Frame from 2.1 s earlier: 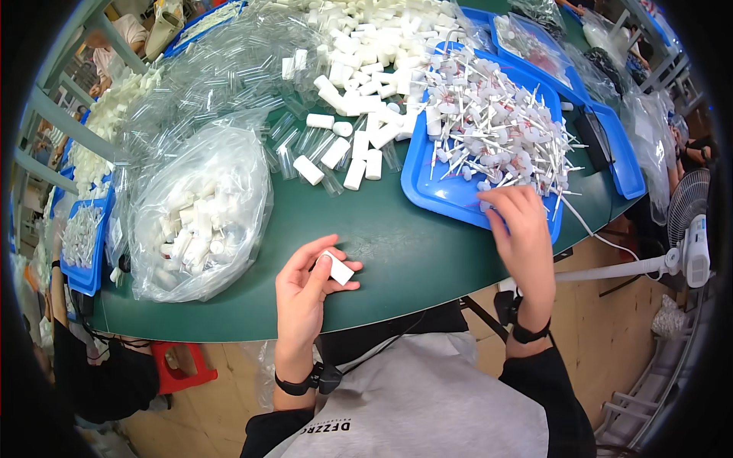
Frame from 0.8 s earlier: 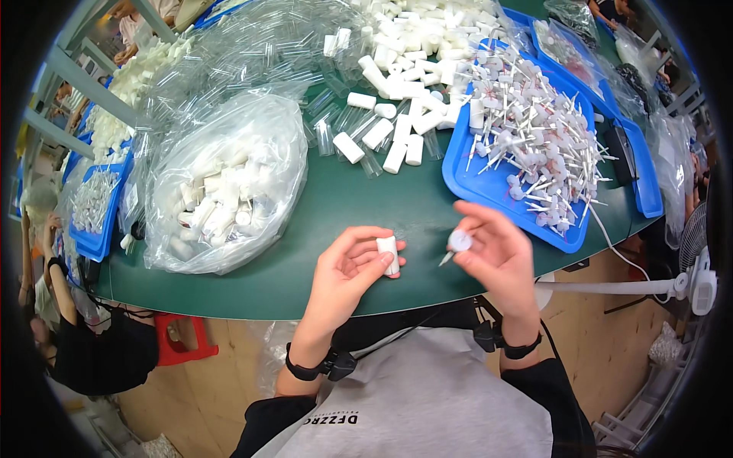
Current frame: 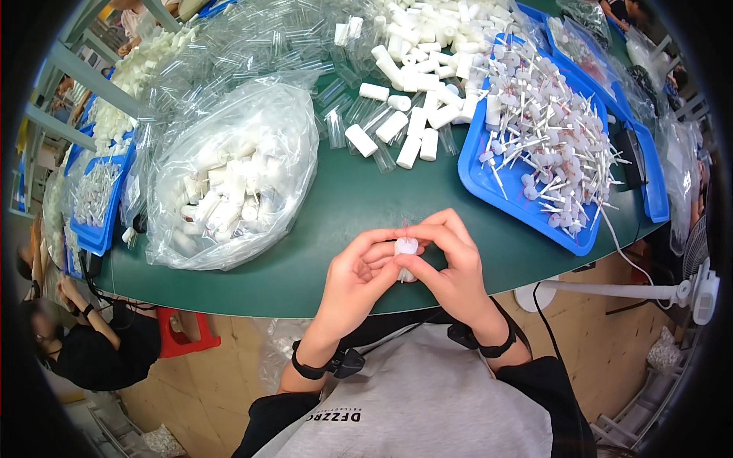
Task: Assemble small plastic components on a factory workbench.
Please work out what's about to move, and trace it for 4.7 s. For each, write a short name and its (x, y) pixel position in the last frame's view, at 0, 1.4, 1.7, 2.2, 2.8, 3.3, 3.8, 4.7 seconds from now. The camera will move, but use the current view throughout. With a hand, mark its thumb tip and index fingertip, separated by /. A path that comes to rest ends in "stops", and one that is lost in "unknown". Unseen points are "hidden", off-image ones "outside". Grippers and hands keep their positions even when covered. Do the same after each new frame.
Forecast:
white plastic cylinder: (407, 273) (446, 225) (445, 226) (444, 227) (439, 251) (411, 272) (420, 278) (431, 322)
white stem with round cap and red wire: (407, 246) (452, 214) (452, 211) (460, 217) (464, 248) (433, 268) (444, 271) (455, 316)
clear plastic tube: (384, 159) (384, 159) (382, 169) (378, 189) (376, 276) hidden hidden hidden
left hand: (401, 261)/(402, 231) (397, 226)/(391, 210) (416, 211)/(398, 167) (404, 218)/(393, 179) (403, 268)/(380, 262) (404, 282)/(396, 258) (415, 292)/(401, 279) (424, 335)/(412, 322)
right hand: (402, 260)/(405, 235) (430, 242)/(439, 214) (436, 236)/(446, 209) (440, 237)/(450, 210) (430, 265)/(443, 236) (407, 282)/(409, 262) (412, 289)/(419, 267) (426, 334)/(426, 316)

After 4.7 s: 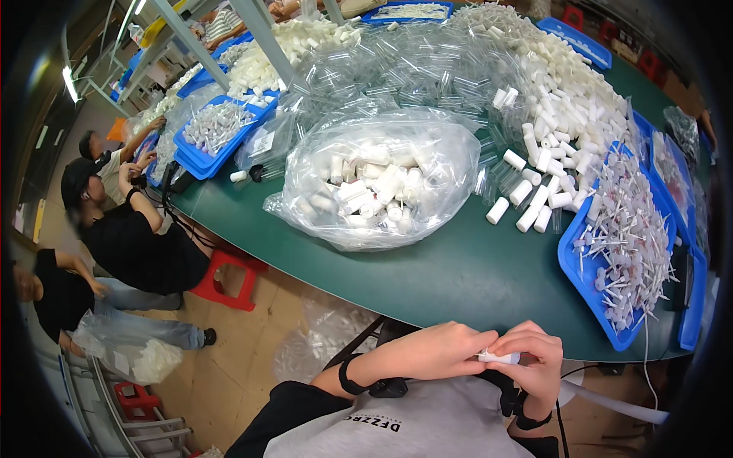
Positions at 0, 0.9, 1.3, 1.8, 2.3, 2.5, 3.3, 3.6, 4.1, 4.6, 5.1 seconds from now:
white plastic cylinder: (495, 357) (494, 360) (489, 361) (486, 345) (485, 342) (484, 340) (461, 366) (454, 373) (458, 355) stops
white stem with round cap and red wire: (514, 358) (516, 361) (510, 360) (495, 337) (495, 329) (493, 327) hidden hidden (462, 348) stops
clear plastic tube: hidden hidden hidden (482, 350) (482, 349) (480, 347) (457, 368) (450, 374) hidden hidden hidden
left hand: (484, 367)/(479, 353) (485, 375)/(487, 360) (483, 378)/(492, 362) (480, 346)/(490, 349) (480, 335)/(499, 335) (482, 335)/(499, 332) (480, 341)/(488, 353) (472, 360)/(473, 377) (464, 356)/(465, 366) (471, 354)/(467, 370) (476, 356)/(473, 363)
right hand: (485, 367)/(495, 350) (485, 366)/(497, 352) (480, 370)/(491, 354) (496, 348)/(498, 326) (492, 342)/(503, 321) (490, 337)/(502, 323) (483, 360)/(486, 351) (513, 362)/(509, 362) (457, 373)/(465, 353) (434, 364)/(441, 352) (442, 363)/(451, 347)

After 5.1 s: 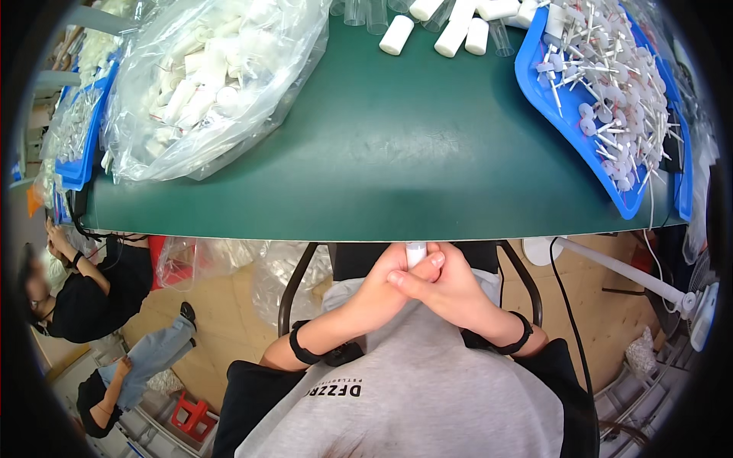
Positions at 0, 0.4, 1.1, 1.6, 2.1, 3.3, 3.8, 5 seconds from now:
white plastic cylinder: (416, 258) (406, 261) (409, 256) (402, 268) (398, 257) hidden hidden hidden
white stem with round cap and red wire: (416, 246) (405, 249) (406, 245) (395, 251) (396, 247) hidden hidden hidden
white stem with round cap and red wire: hidden hidden hidden hidden hidden hidden (447, 144) (420, 2)
left hand: (437, 255)/(438, 263) (416, 258)/(424, 256) (423, 252)/(424, 265) (396, 262)/(420, 263) (410, 261)/(416, 270) (395, 237)/(417, 221) (433, 196)/(449, 166) (410, 178)/(419, 162)
right hand: (393, 278)/(400, 247) (399, 290)/(398, 241) (391, 279)/(389, 246) (390, 288)/(388, 249) (384, 270)/(381, 246) (556, 112)/(563, 113) (495, 210)/(490, 193) (418, 1)/(430, 0)

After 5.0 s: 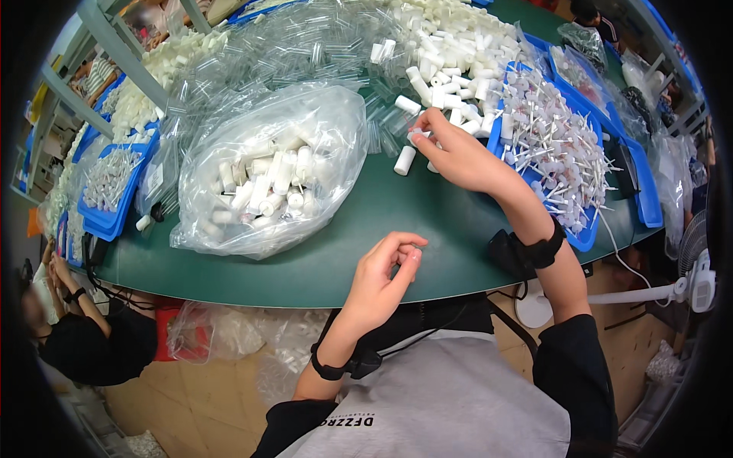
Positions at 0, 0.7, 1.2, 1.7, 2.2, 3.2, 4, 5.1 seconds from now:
white stem with round cap and red wire: (416, 135) (411, 145) (443, 258) (438, 245) (419, 237) (421, 241) (429, 191) (436, 252)
white plastic cylinder: hidden hidden (414, 232) (410, 244) (421, 252) (424, 266) (429, 217) (429, 274)
left hand: (418, 256)/(422, 246) (417, 256)/(420, 246) (407, 241)/(419, 218) (420, 253)/(413, 220) (419, 255)/(420, 226) (422, 261)/(426, 238) (416, 244)/(420, 231) (390, 251)/(409, 230)
right hand: (415, 136)/(421, 132) (409, 146)/(413, 138) (454, 267)/(434, 248) (441, 257)/(438, 229) (417, 248)/(422, 224) (432, 238)/(424, 229) (425, 207)/(423, 202) (431, 278)/(423, 255)

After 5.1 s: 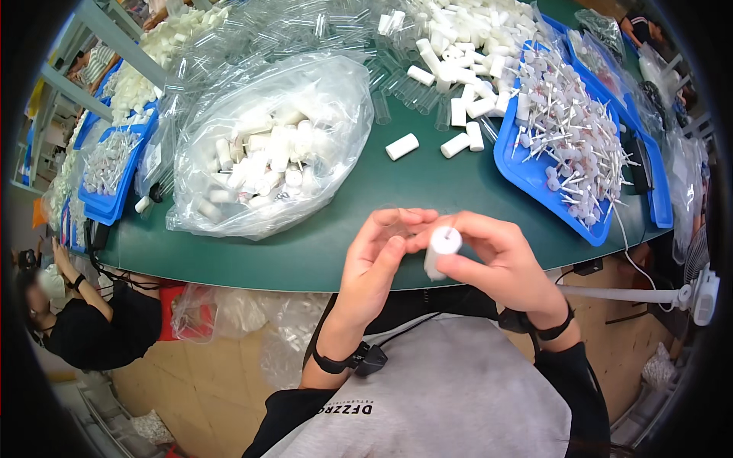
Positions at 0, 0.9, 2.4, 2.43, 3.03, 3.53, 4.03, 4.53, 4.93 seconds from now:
white stem with round cap and red wire: (446, 239) (474, 266) (473, 282) (473, 280) (461, 286) (447, 295) (434, 303) (429, 297) (421, 304)
white plastic cylinder: (436, 261) (449, 270) (460, 293) (460, 291) hidden hidden (431, 313) (428, 307) (421, 310)
clear plastic tube: (401, 232) (427, 275) hidden hidden hidden hidden hidden hidden hidden
left hand: (395, 235)/(417, 213) (444, 289)/(438, 260) (456, 300)/(470, 293) (457, 298)/(470, 290) (455, 289)/(473, 285) (454, 289)/(459, 289) (439, 319)/(450, 319) (436, 301)/(438, 315) (431, 302)/(429, 319)
right hand: (438, 268)/(431, 242) (448, 278)/(451, 255) (486, 285)/(459, 278) (485, 283)/(458, 276) (471, 287)/(450, 279) (459, 281)/(409, 279) (451, 298)/(414, 295) (414, 323)/(412, 294) (407, 314)/(408, 302)

